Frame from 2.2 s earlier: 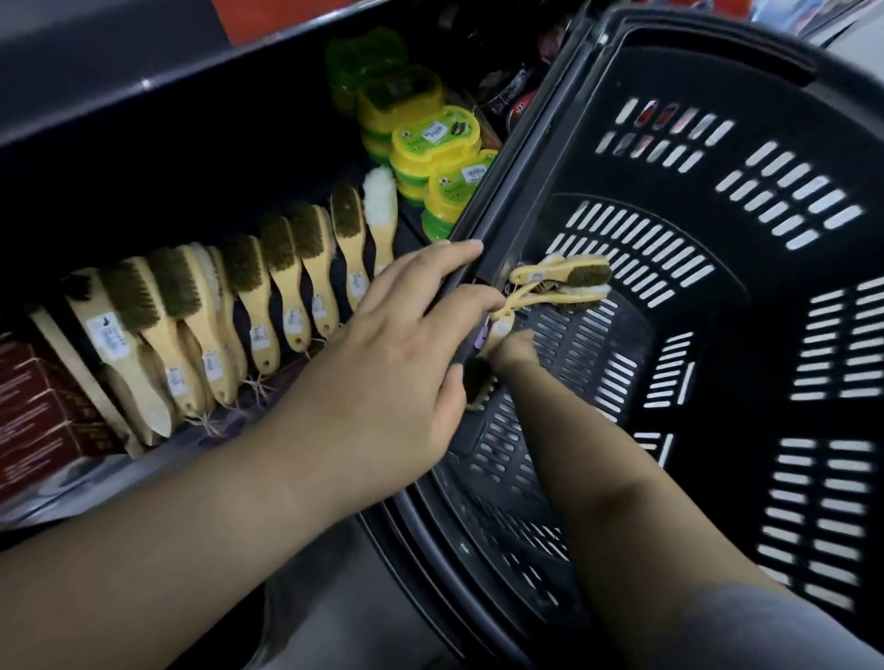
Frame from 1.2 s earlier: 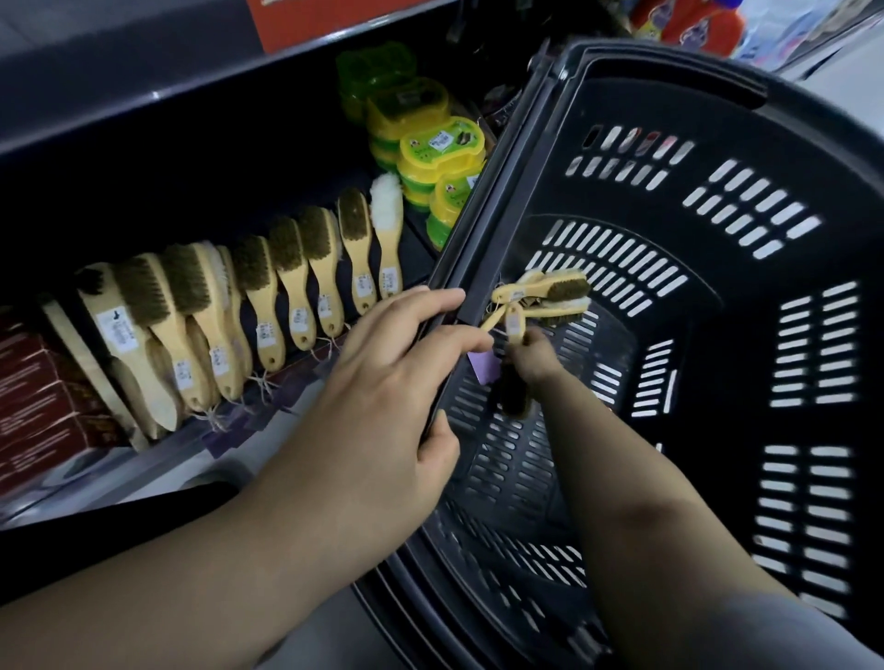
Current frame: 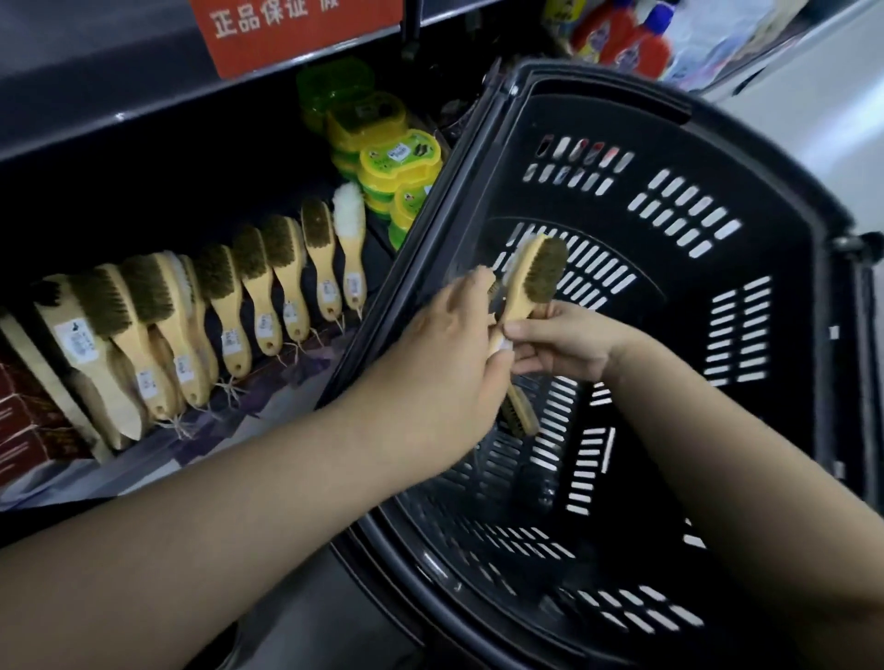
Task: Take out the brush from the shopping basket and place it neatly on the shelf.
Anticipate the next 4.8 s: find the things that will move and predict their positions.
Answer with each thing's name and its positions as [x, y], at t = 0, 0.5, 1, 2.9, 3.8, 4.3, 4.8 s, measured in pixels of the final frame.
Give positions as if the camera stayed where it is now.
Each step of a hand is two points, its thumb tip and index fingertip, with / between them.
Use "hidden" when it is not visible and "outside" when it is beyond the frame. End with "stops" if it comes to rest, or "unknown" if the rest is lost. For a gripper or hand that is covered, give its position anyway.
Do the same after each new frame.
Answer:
large wooden brush with dark and white bristles: [525, 293] [490, 323] [483, 324] [440, 305] [456, 302] [454, 310] [449, 299]
wooden brush with dark bristles: hidden hidden hidden [476, 327] [494, 331] [496, 325] [492, 316]
wooden brush with white bristles: [505, 297] [505, 297] [505, 297] [516, 308] [540, 373] [536, 341] [524, 339]
left hand: [516, 341]/[498, 254] [468, 374]/[491, 340] [473, 382]/[476, 350] [474, 381]/[463, 351] [488, 348]/[493, 339] [527, 371]/[517, 356] [498, 382]/[496, 352]

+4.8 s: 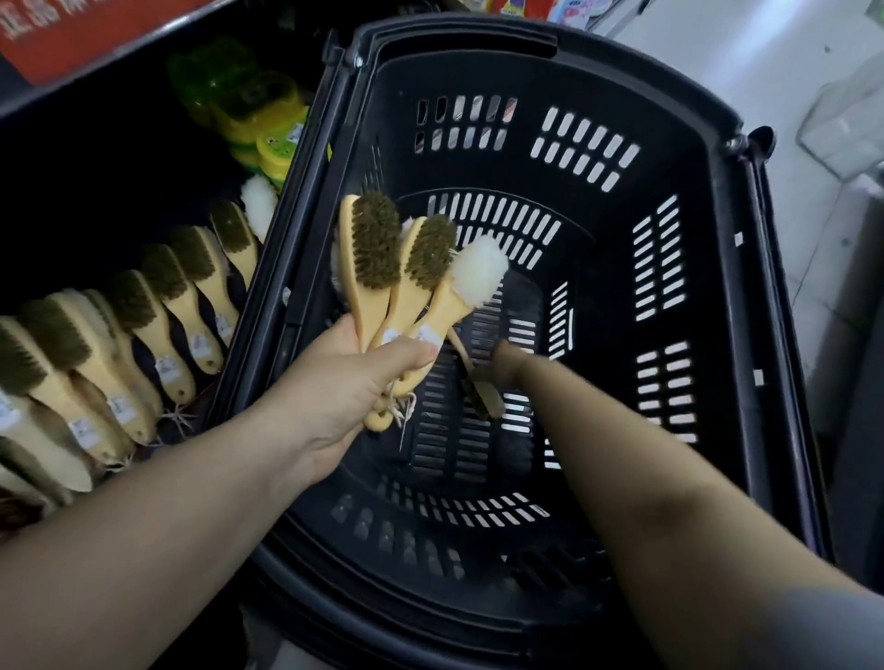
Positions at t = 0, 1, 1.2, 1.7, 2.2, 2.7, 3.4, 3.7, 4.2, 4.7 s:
large wooden brush with dark and white bristles: [369, 279] [298, 159] [296, 160] [293, 167] [140, 274] outside outside outside outside outside
wooden brush with dark bristles: [416, 287] [366, 176] [363, 172] [366, 172] [242, 252] outside outside outside outside outside
wooden brush with white bristles: [449, 304] [415, 208] [413, 204] [418, 201] [315, 276] outside outside outside outside outside
wooden brush with dark bristles and purple tag: [477, 377] [428, 306] [448, 283] [531, 233] [371, 349] hidden outside outside [27, 355] outside
left hand: [436, 352]/[430, 323] [400, 262]/[378, 218] [393, 256]/[372, 215] [400, 255]/[379, 223] [314, 340]/[294, 289] outside outside outside outside outside
right hand: [471, 376]/[485, 360] [430, 329]/[439, 318] [446, 306]/[460, 302] [572, 209]/[541, 196] [435, 165]/[390, 198] outside [118, 441]/[87, 446] [151, 372]/[141, 342] [157, 367]/[165, 349] outside

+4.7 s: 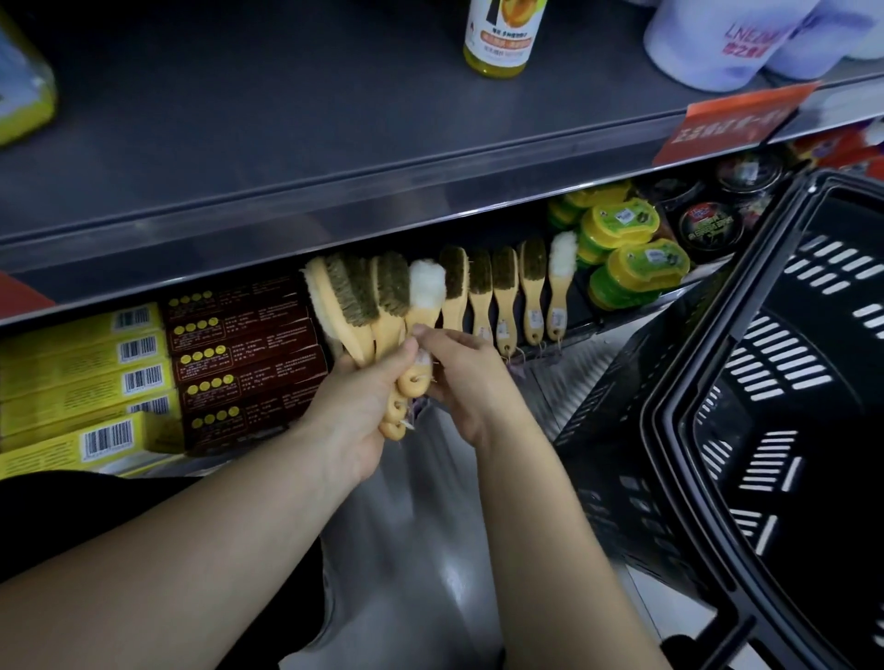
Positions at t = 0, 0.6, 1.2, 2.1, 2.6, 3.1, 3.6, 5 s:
large wooden brush with dark and white bristles: [349, 321] [341, 313] [361, 308] [395, 310] [396, 318] [392, 314] [428, 313] [424, 312]
wooden brush with dark bristles: [391, 311] [379, 313] [401, 311] [437, 322] [514, 300] [528, 292] stops
wooden brush with white bristles: [421, 318] [515, 296] [486, 281] [478, 290] stops
left hand: [421, 339]/[413, 335] [381, 326]/[394, 339] [402, 323]/[410, 337] [458, 340]/[446, 337] [412, 343]/[429, 341] [412, 357]/[423, 336] [451, 348]/[435, 326] [474, 360]/[483, 350]
right hand: [410, 329]/[402, 340] [505, 329]/[494, 321] [496, 321]/[490, 319] [447, 330]/[437, 328] [517, 325]/[510, 312] [516, 308]/[513, 293] [522, 301]/[522, 289] [514, 317]/[538, 311]

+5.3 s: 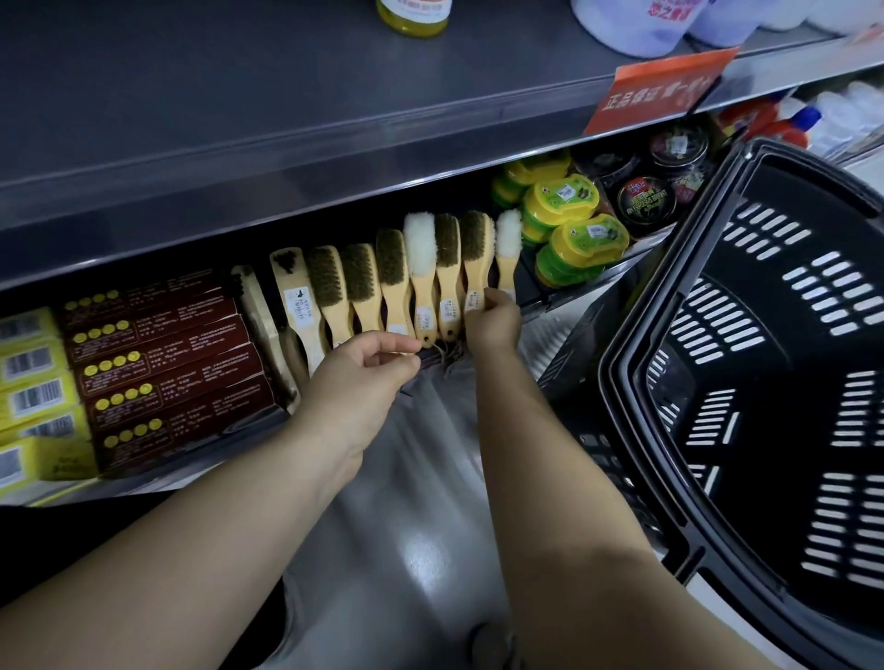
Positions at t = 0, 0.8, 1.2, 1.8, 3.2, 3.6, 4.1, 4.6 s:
left hand: [414, 352]/[422, 341] [273, 396]/[281, 372] [205, 461]/[165, 395] [218, 457]/[191, 392] outside outside outside outside

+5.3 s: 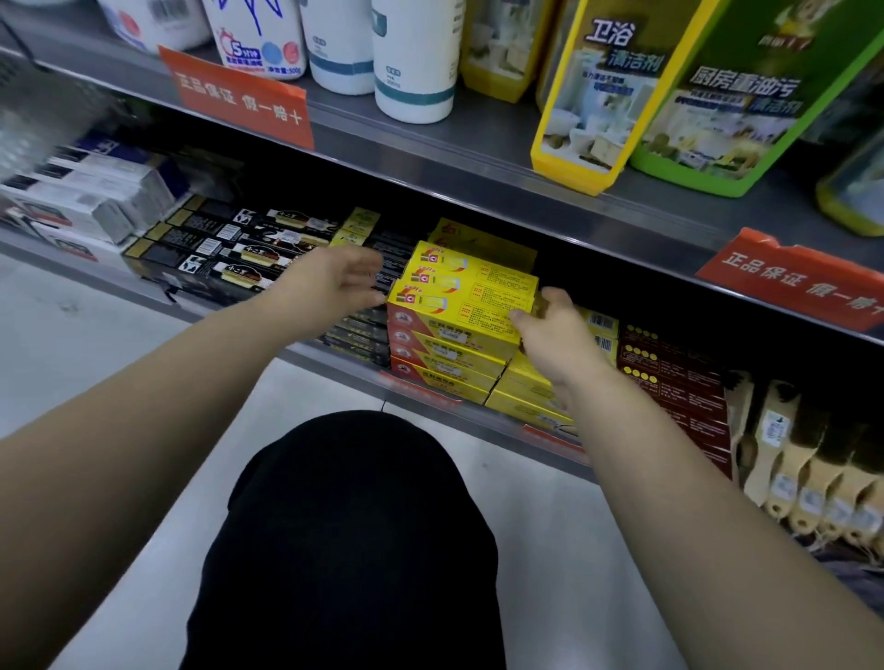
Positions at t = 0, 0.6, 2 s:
bunch of yellow and red boxes: [463, 293] [465, 295] [488, 284]
left hand: [384, 299]/[384, 256] [408, 300]/[405, 259] [296, 300]/[293, 258]
right hand: [513, 304]/[542, 281] [513, 322]/[533, 295] [378, 287]/[357, 277]

